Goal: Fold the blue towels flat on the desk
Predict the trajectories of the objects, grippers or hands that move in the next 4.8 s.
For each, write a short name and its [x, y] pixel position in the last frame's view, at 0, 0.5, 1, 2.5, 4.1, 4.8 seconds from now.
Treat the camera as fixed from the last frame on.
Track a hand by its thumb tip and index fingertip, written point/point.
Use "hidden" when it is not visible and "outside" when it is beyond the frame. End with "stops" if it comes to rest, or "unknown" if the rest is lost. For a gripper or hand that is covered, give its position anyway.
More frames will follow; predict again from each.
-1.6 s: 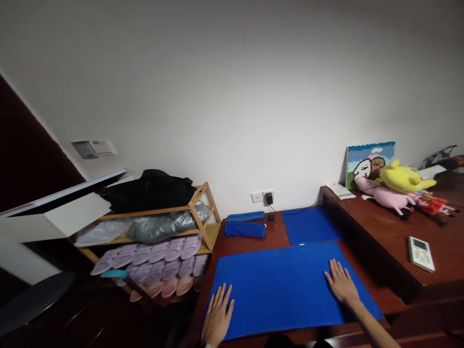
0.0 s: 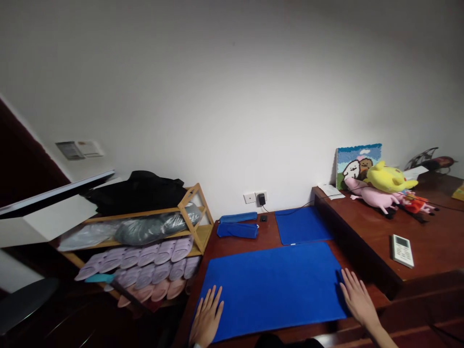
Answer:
large blue towel: [272, 286] [272, 286] [272, 286] [273, 283] [230, 304] [229, 301]
right hand: [338, 286]/[337, 270] [272, 291]/[275, 275] unknown

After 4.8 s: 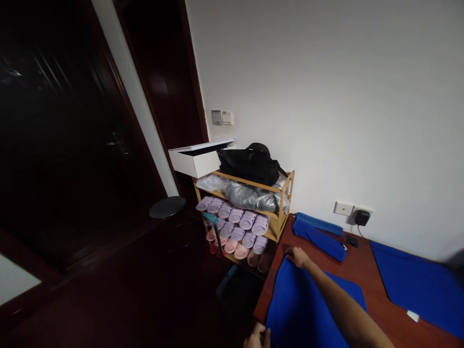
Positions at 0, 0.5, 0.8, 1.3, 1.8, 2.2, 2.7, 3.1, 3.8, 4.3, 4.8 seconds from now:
large blue towel: [308, 309] [309, 310] [311, 308] [340, 334] outside outside outside outside [335, 323] [336, 319] [336, 319]
right hand: [289, 256]/[285, 253] [289, 257]/[286, 257] [295, 257]/[291, 255] [429, 292]/[408, 280] outside unknown

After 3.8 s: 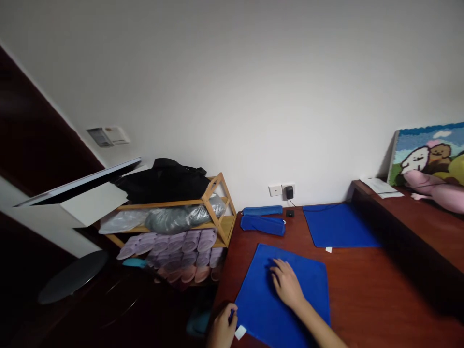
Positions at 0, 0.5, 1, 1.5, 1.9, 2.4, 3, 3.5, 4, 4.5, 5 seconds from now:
left hand: [233, 312]/[238, 312] [240, 333]/[243, 336] unknown
right hand: [276, 273]/[271, 266] [310, 265]/[309, 253] [308, 261]/[309, 249] stops

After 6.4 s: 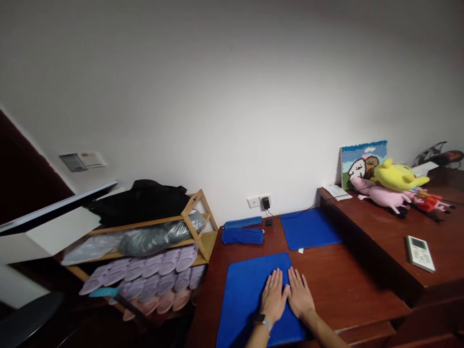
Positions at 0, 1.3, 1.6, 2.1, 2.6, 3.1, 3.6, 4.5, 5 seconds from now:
left hand: [284, 288]/[281, 271] [289, 304]/[285, 284] [251, 319]/[246, 299] [235, 327]/[229, 307] [291, 315]/[285, 290] [245, 327]/[238, 305] [235, 334]/[229, 310] [243, 297]/[235, 284] [235, 301]/[228, 287]
right hand: [288, 286]/[288, 272] [290, 302]/[291, 284] [290, 300]/[292, 283] [292, 317]/[294, 297] [294, 317]/[292, 297] [294, 317]/[294, 296] [290, 300]/[292, 282] [290, 299]/[292, 282] [285, 281]/[287, 267]

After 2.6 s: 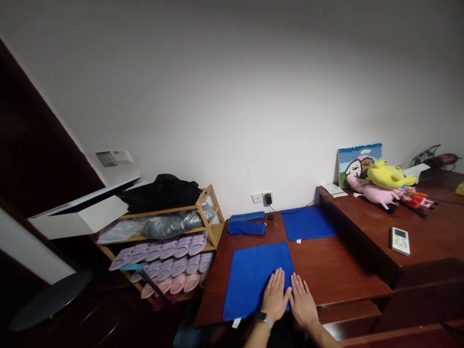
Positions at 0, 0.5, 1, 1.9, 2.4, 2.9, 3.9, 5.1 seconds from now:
left hand: [286, 290]/[283, 271] [247, 299]/[242, 283] [239, 304]/[234, 286] [246, 276]/[239, 267] [240, 279]/[233, 269] [282, 265]/[280, 252] [240, 273]/[233, 262] [279, 254]/[275, 244]
right hand: [289, 293]/[289, 278] [289, 293]/[290, 277] [286, 279]/[289, 266] [287, 279]/[289, 266] [283, 264]/[285, 254] [284, 266]/[285, 255] [281, 252]/[283, 243] [280, 252]/[281, 243]

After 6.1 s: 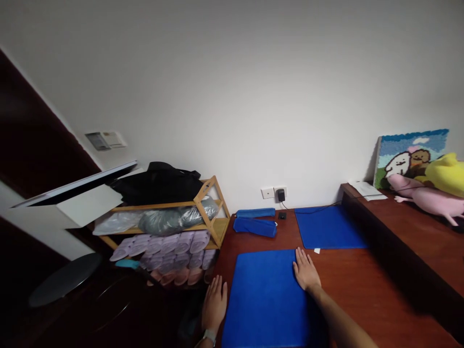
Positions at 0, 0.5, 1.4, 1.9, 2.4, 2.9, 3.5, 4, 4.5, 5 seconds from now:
left hand: [223, 288]/[222, 277] [223, 287]/[222, 277] [292, 277]/[287, 261] [246, 282]/[240, 266] [245, 282]/[241, 266] [284, 269]/[281, 254] [239, 266]/[236, 256] [229, 282]/[229, 273] [288, 283]/[286, 265] [244, 288]/[237, 273]
right hand: [293, 262]/[296, 250] [294, 268]/[298, 256] [296, 269]/[297, 256] [295, 268]/[298, 255] [293, 262]/[296, 250] [293, 262]/[296, 250] [293, 261]/[296, 249] [294, 268]/[298, 256] [295, 275]/[297, 261] [295, 275]/[298, 261]

